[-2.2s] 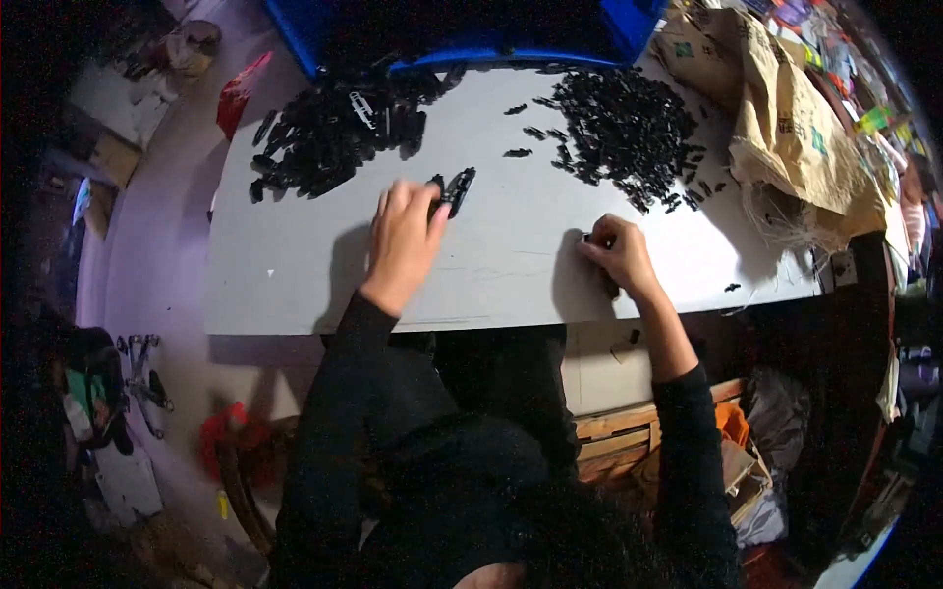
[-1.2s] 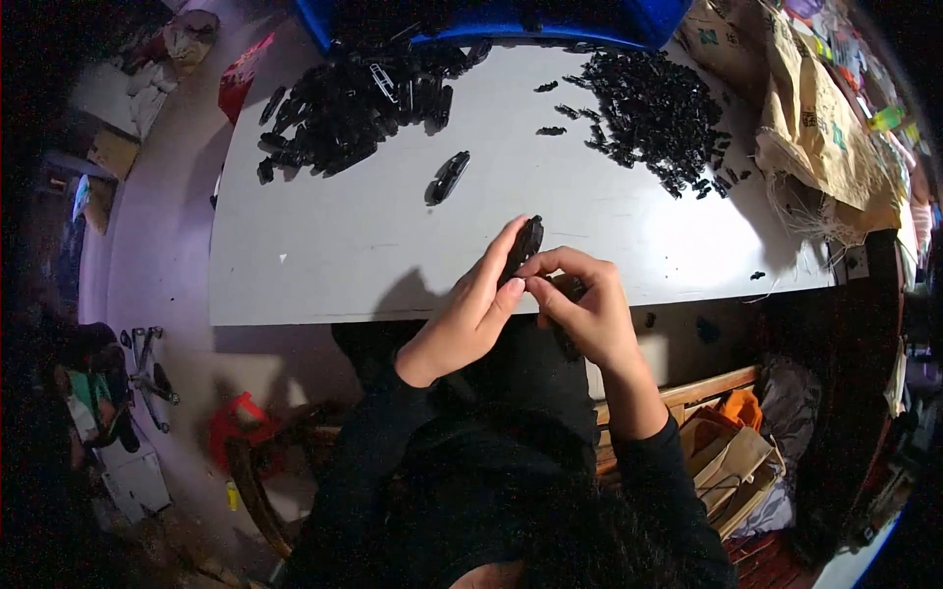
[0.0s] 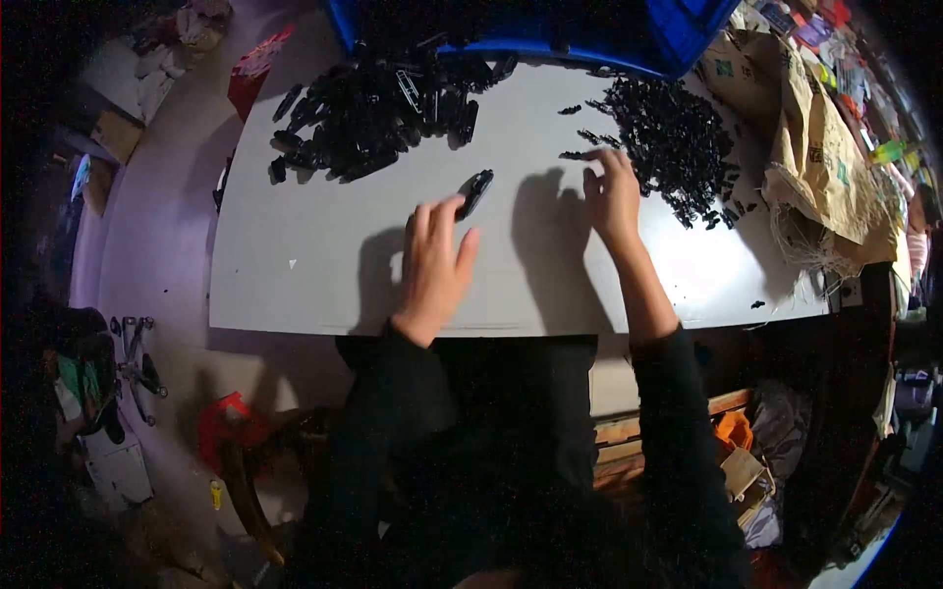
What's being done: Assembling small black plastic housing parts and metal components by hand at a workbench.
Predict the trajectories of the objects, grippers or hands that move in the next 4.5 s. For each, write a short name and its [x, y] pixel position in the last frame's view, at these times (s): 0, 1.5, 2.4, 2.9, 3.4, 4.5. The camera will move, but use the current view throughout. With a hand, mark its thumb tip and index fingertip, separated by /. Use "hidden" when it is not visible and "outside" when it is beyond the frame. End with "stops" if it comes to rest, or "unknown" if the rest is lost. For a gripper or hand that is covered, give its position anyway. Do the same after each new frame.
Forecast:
black oblong plastic housing: [473, 193] [516, 339] hidden hidden hidden hidden
heap of black oblong housings: [376, 115] [376, 115] [402, 133] [447, 193] [435, 186] [435, 186]
bunch of small black clips: hidden hidden hidden hidden [665, 172] [568, 204]
left hand: [473, 230]/[461, 201] [496, 363]/[516, 318] [423, 134]/[400, 97] [435, 198]/[425, 140] [551, 297]/[571, 257] [465, 282]/[461, 264]
right hand: [590, 169]/[593, 155] [500, 357]/[501, 336] [419, 123]/[441, 89] [492, 181]/[512, 141] [671, 188]/[685, 170] [652, 257]/[657, 258]

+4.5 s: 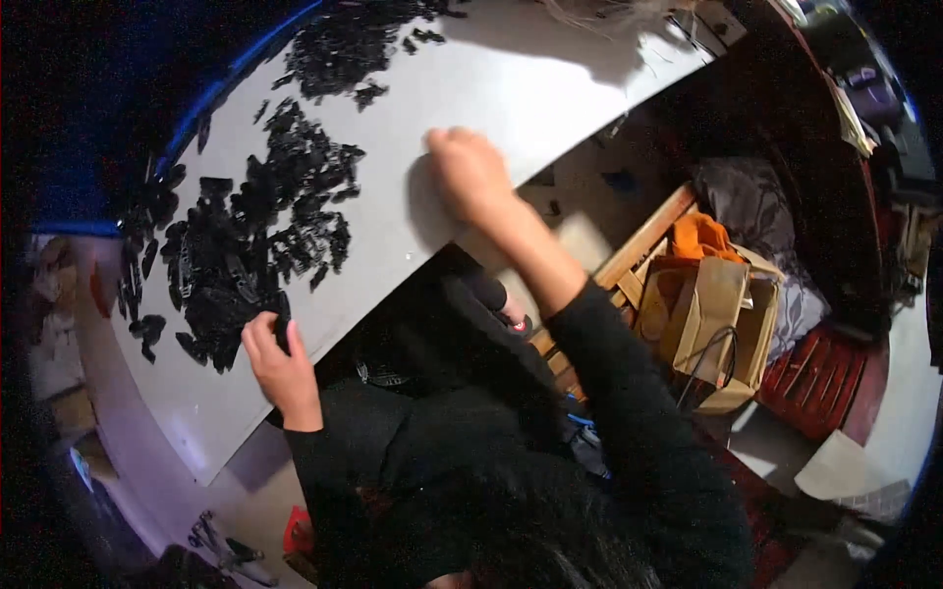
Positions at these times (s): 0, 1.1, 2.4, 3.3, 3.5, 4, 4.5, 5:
black oblong plastic housing: [281, 321] [298, 345] hidden hidden hidden hidden hidden hidden
black oblong plastic housing: hidden [253, 313] [288, 321] [306, 348] [304, 355] hidden hidden hidden
black oblong plastic housing: hidden [236, 279] [236, 279] [236, 279] [236, 279] [236, 279] [230, 274] [263, 333]
small black clip: hidden hidden [317, 310] [315, 365] hidden hidden hidden hidden
small black clip: hidden hidden hidden hidden hidden hidden [353, 240] [303, 317]
left hand: [287, 324]/[271, 314] [308, 372]/[274, 330] [275, 333]/[274, 309] [325, 377]/[286, 327] [322, 380]/[287, 333] [292, 322]/[281, 289] [236, 282]/[226, 270] [250, 326]/[261, 290]
right hand: [432, 152]/[441, 148] [322, 364]/[325, 360] [321, 313]/[322, 300] [332, 370]/[320, 363] [319, 367]/[308, 351] [353, 364]/[351, 339] [370, 227]/[353, 226] [306, 315]/[310, 310]

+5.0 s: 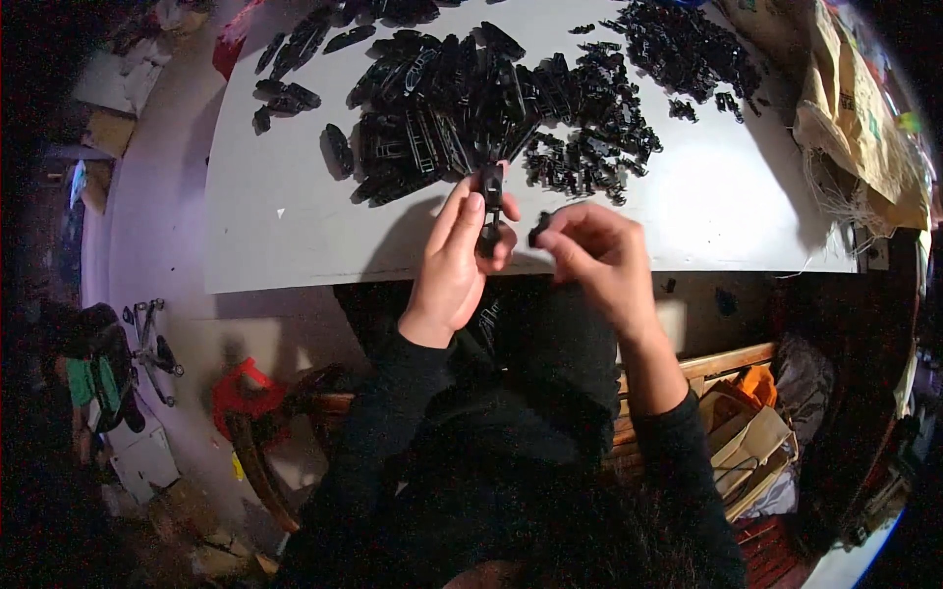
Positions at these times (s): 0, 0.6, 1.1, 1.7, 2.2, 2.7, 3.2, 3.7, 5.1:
black oblong plastic housing: [491, 209] [535, 240] hidden hidden hidden hidden hidden hidden hidden
black oblong plastic housing: hidden [403, 187] [414, 185] [449, 240] [501, 252] [512, 300] hidden hidden hidden
black oblong plastic housing: hidden hidden hidden [380, 186] [380, 186] [380, 186] [377, 196] [477, 242] hidden
small black clip: hidden hidden [636, 184] [514, 264] [501, 270] hidden hidden hidden hidden
small black clip: hidden hidden hidden hidden hidden hidden [616, 194] [555, 273] hidden
left hand: [476, 190]/[502, 168] [530, 261]/[525, 193] [420, 209]/[400, 186] [445, 238]/[454, 214] [500, 281]/[493, 214] [493, 312]/[501, 258] [395, 200]/[374, 197] [472, 260]/[476, 223] [422, 143]/[405, 140]
right hand: [548, 232]/[551, 230] [533, 236]/[541, 243] [639, 187]/[648, 183] [524, 262]/[527, 258] [513, 285]/[508, 264] [506, 318]/[512, 295] [615, 207]/[622, 198] [561, 279]/[561, 274] [596, 187]/[597, 195]

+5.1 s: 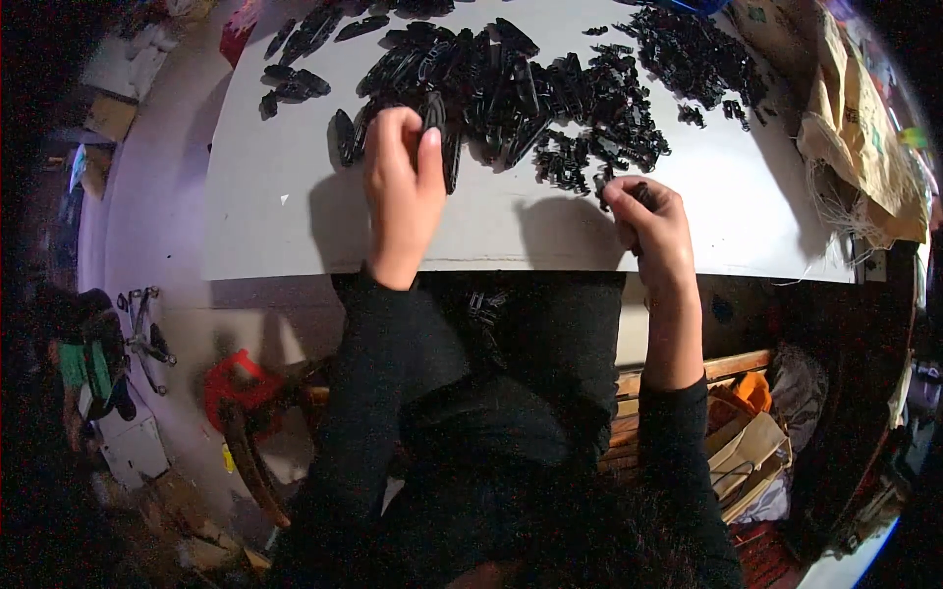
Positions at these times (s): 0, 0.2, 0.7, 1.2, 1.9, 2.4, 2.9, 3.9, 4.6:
black oblong plastic housing: [433, 121] [488, 180] [537, 221] hidden hidden hidden hidden hidden hidden
black oblong plastic housing: [451, 159] [451, 159] [451, 159] [451, 159] [501, 216] [538, 245] hidden hidden hidden
black oblong plastic housing: hidden hidden hidden hidden hidden hidden [392, 126] [505, 214] [537, 235]
small black clip: [603, 191] [582, 222] hidden hidden hidden hidden hidden hidden hidden
small black clip: hidden hidden hidden hidden hidden hidden hidden [566, 244] [530, 262]
left hand: [435, 134]/[419, 130] [470, 172]/[484, 165] [531, 245]/[532, 185] [465, 198]/[471, 162] [485, 213]/[506, 189] [535, 271]/[538, 207] [419, 146]/[410, 112] [504, 229]/[522, 216] [531, 270]/[525, 200]
right hand: [606, 187]/[606, 194] [588, 221]/[587, 221] [545, 225]/[550, 225] [573, 240]/[577, 233] [552, 241]/[552, 243] [537, 247]/[546, 252] [515, 312]/[539, 316] [571, 250]/[573, 248] [536, 271]/[535, 245]

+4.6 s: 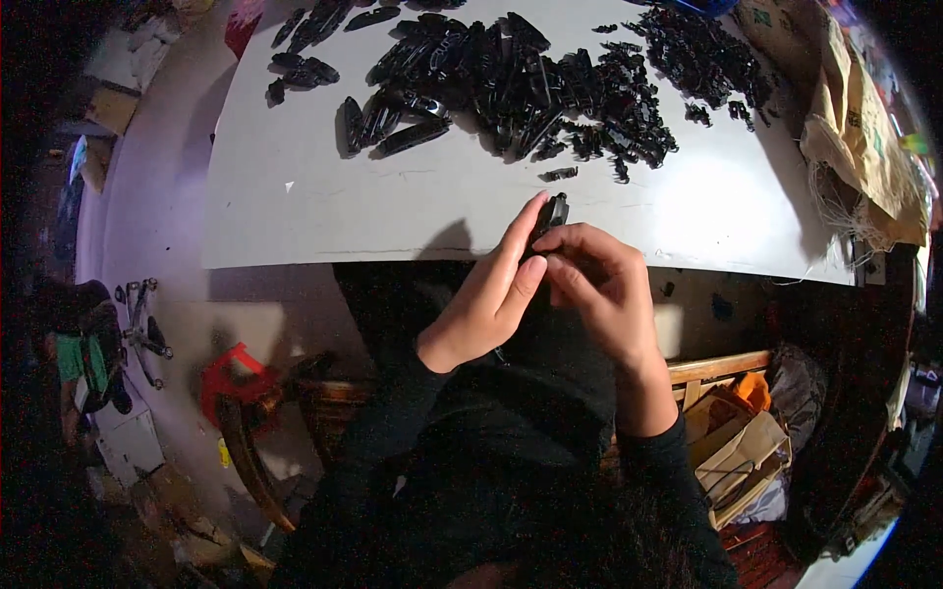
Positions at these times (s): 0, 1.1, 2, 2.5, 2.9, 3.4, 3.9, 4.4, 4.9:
black oblong plastic housing: [411, 137] [475, 186] [541, 229] hidden hidden hidden hidden hidden hidden
black oblong plastic housing: [420, 103] [420, 103] [420, 103] [421, 115] [472, 189] [545, 221] [526, 248] [526, 254] [532, 277]
small black clip: [558, 174] [567, 207] hidden hidden hidden hidden hidden hidden hidden
small black clip: hidden [619, 170] [619, 170] [621, 167] [570, 214] [537, 243] hidden hidden hidden
left hand: [540, 260]/[534, 190] [477, 190]/[483, 177] [532, 255]/[538, 195] [423, 127]/[423, 102] [493, 201]/[478, 164] [534, 248]/[537, 184] [525, 276]/[524, 211] [526, 289]/[519, 220] [521, 311]/[527, 246]
right hand: [545, 262]/[544, 235] [568, 214]/[575, 222] [532, 235]/[539, 237] [626, 179]/[636, 163] [577, 223]/[579, 220] [546, 251]/[545, 237] [532, 259]/[545, 251] [532, 262]/[542, 271] [523, 289]/[534, 286]

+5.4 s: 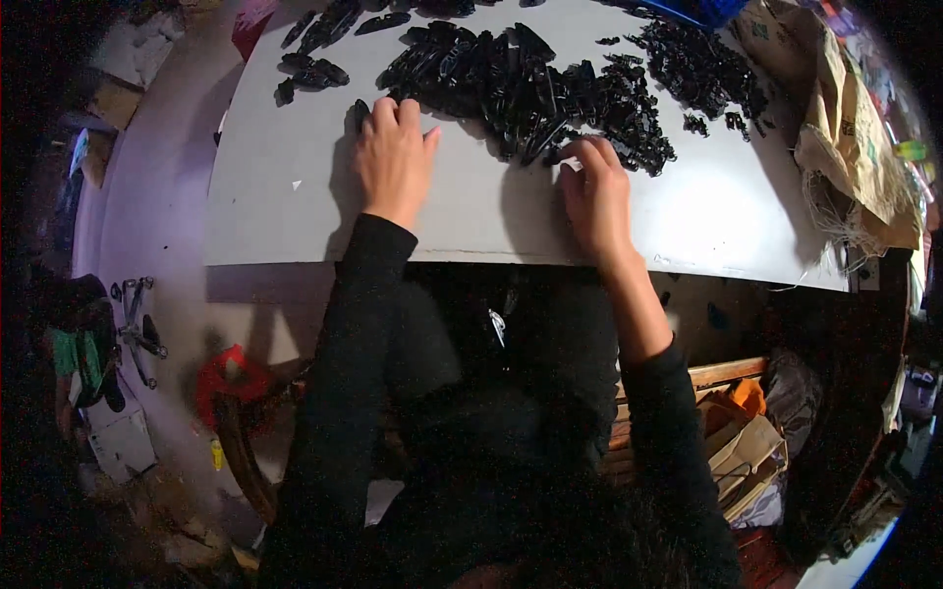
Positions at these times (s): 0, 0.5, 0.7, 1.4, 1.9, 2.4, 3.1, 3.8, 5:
black oblong plastic housing: [405, 130] [406, 137] [413, 144] [498, 207] hidden hidden hidden hidden hidden
black oblong plastic housing: hidden hidden [388, 105] [388, 105] [388, 105] [421, 145] [496, 211] [514, 225] hidden
black oblong plastic housing: [359, 118] [359, 118] [359, 118] [359, 118] [359, 118] [359, 118] [359, 118] [359, 118] [458, 178]
left hand: [429, 131]/[416, 116] [417, 148]/[397, 129] [419, 151]/[403, 135] [493, 236]/[491, 182] [418, 112]/[389, 86] [421, 162]/[419, 161] [491, 218]/[500, 190] [515, 256]/[498, 190] [454, 186]/[451, 174]
right hand: [572, 170]/[570, 157] [548, 178]/[549, 163] [542, 192]/[543, 179] [502, 225]/[507, 228] [600, 176]/[601, 162] [561, 203]/[570, 195] [536, 251]/[535, 240] [523, 245]/[530, 251] [593, 194]/[596, 193]

